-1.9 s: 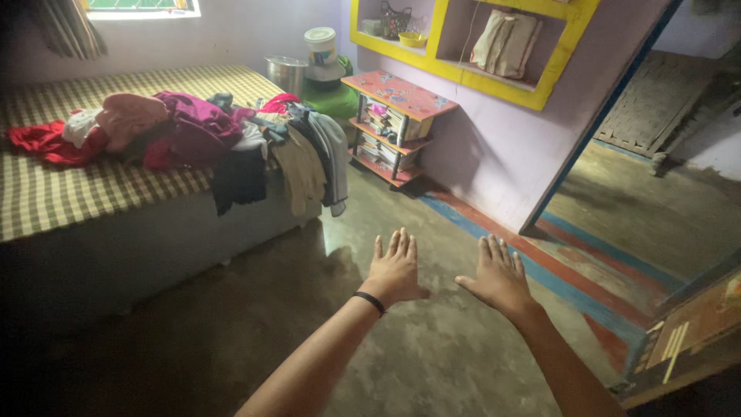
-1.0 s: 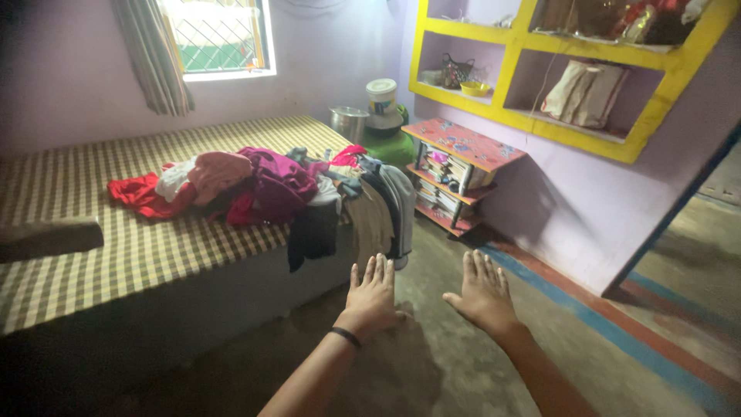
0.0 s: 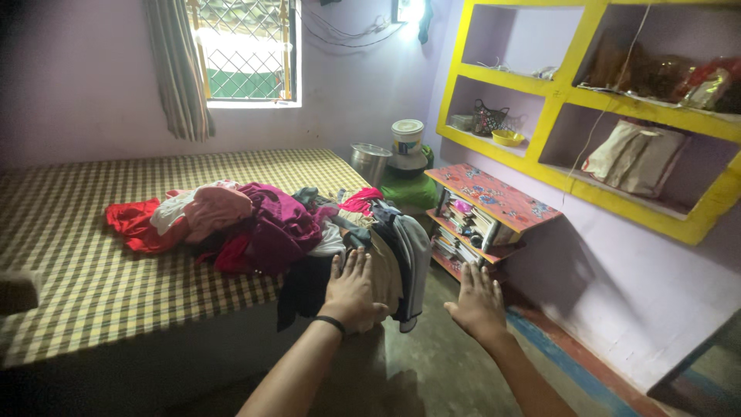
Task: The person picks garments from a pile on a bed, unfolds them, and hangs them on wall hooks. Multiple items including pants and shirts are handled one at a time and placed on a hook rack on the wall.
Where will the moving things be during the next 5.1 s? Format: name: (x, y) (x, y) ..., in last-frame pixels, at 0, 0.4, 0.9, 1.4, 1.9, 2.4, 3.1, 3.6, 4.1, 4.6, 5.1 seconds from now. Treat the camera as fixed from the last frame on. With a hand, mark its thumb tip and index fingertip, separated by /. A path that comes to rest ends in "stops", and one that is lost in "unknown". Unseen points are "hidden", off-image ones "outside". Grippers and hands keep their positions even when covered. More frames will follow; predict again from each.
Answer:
left hand: (384, 310)/(365, 252) (337, 274)/(330, 227) (268, 232)/(264, 195) (278, 214)/(278, 181) (310, 198)/(311, 170) (332, 210)/(332, 187) (336, 231)/(334, 212) (341, 235)/(340, 217) (338, 242)/(338, 225) (343, 235)/(342, 217) (348, 241)/(353, 222)
right hand: (446, 304)/(469, 261) (440, 277)/(458, 241) (406, 238)/(422, 209) (392, 222)/(405, 194) (423, 216)/(436, 192) (419, 219)/(434, 199) (382, 229)/(395, 212) (370, 237)/(381, 220) (361, 243)/(373, 228) (363, 244)/(375, 231) (381, 242)/(394, 236)

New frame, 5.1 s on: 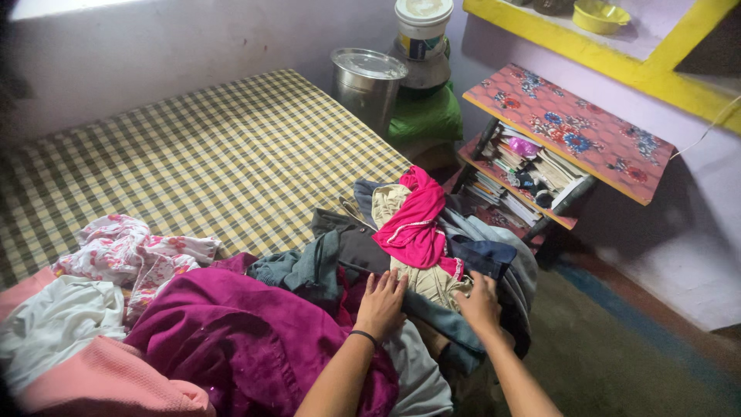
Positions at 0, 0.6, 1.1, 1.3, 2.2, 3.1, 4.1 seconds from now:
dark navy pants: (484, 262) (484, 262) (487, 263) (487, 266) (482, 268) (510, 265) (506, 267)
left hand: (403, 319)/(403, 274) (424, 297)/(428, 257) (423, 308)/(435, 280) (426, 307)/(434, 279) (433, 303)/(440, 266) (423, 286)/(420, 253) (461, 253)/(465, 244)
right hand: (456, 295)/(475, 274) (468, 279)/(489, 264) (477, 286)/(484, 276) (478, 286)/(484, 277) (482, 291)/(483, 280) (538, 275)/(537, 263) (532, 292)/(543, 260)

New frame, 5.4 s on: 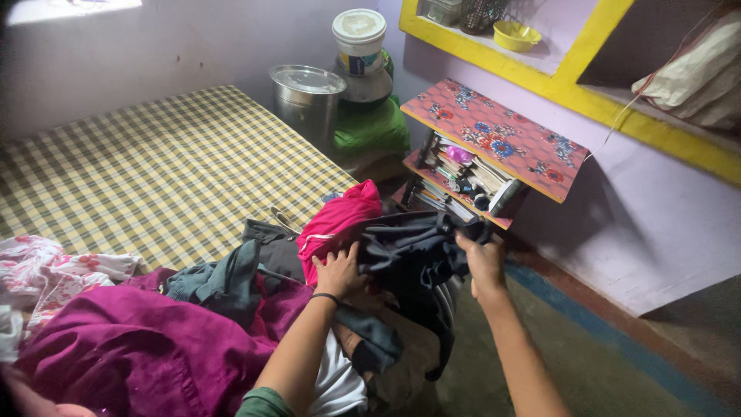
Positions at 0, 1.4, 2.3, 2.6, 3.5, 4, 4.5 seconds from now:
dark navy pants: (415, 257) (454, 274) (450, 286) (472, 296) (475, 287) (464, 276) (458, 271)
left hand: (368, 280)/(354, 241) (410, 261)/(419, 245) (467, 269)/(473, 260) (455, 275)/(457, 245) (388, 268)/(396, 244) (389, 266)/(398, 254) (386, 270)/(397, 261)
right hand: (457, 235)/(463, 225) (496, 256)/(492, 251) (464, 284)/(470, 267) (491, 277)/(485, 278) (513, 274)/(515, 263) (501, 260)/(503, 252) (494, 250)/(500, 240)

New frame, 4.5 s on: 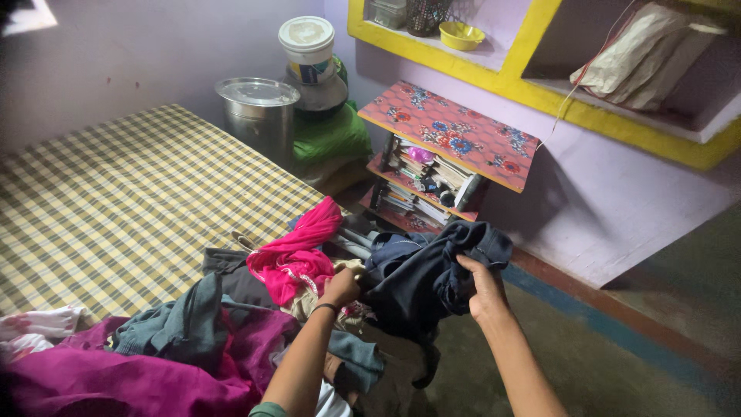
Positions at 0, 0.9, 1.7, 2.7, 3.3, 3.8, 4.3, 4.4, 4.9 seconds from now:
dark navy pants: (426, 281) (409, 281) (444, 299) (576, 381) outside outside outside outside outside
left hand: (354, 287)/(365, 274) (326, 247)/(323, 234) (433, 287)/(428, 246) (553, 357)/(552, 303) outside/(705, 351) outside outside outside outside
right hand: (458, 256)/(463, 245) (432, 257)/(438, 246) (468, 274)/(478, 264) (683, 344)/(691, 336) outside outside outside outside outside

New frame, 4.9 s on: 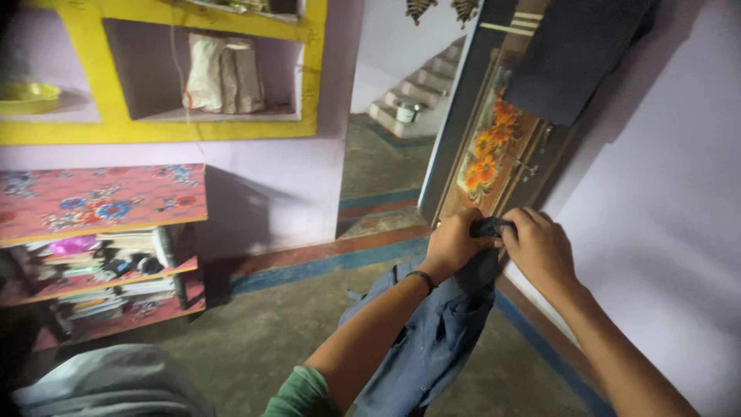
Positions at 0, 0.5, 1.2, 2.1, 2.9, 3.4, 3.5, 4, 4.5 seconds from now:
dark navy pants: (428, 330) (536, 320) (629, 292) (690, 198) outside outside outside outside outside
left hand: (500, 244)/(479, 226) (616, 229)/(604, 217) (672, 187)/(665, 180) outside outside outside outside outside outside
right hand: (505, 227)/(508, 226) (636, 221)/(653, 207) (687, 192)/outside outside outside outside outside outside outside

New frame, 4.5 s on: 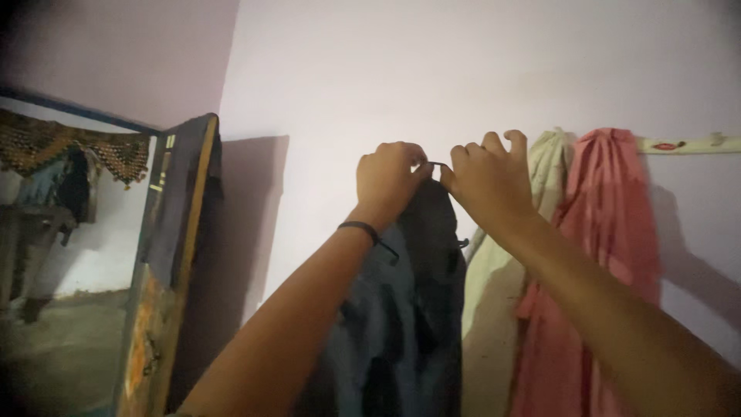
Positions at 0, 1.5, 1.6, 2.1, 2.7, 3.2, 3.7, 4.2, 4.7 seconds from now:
dark navy pants: (405, 307) (562, 232) (560, 230) (575, 221) (562, 228) (542, 242) (531, 249) (559, 254) (548, 264)
left hand: (430, 167)/(423, 165) (551, 117)/(548, 122) (552, 115)/(547, 117) (566, 91)/(549, 98) (555, 112)/(549, 105) (530, 172)/(517, 140) (499, 223)/(467, 193) (511, 242)/(495, 221) (468, 252)/(472, 217)
right hand: (446, 171)/(464, 168) (577, 118)/(579, 113) (571, 114)/(576, 109) (579, 89)/(579, 91) (568, 106)/(569, 100) (536, 157)/(560, 112) (518, 180)/(553, 133) (558, 199)/(561, 155) (512, 216)/(541, 175)

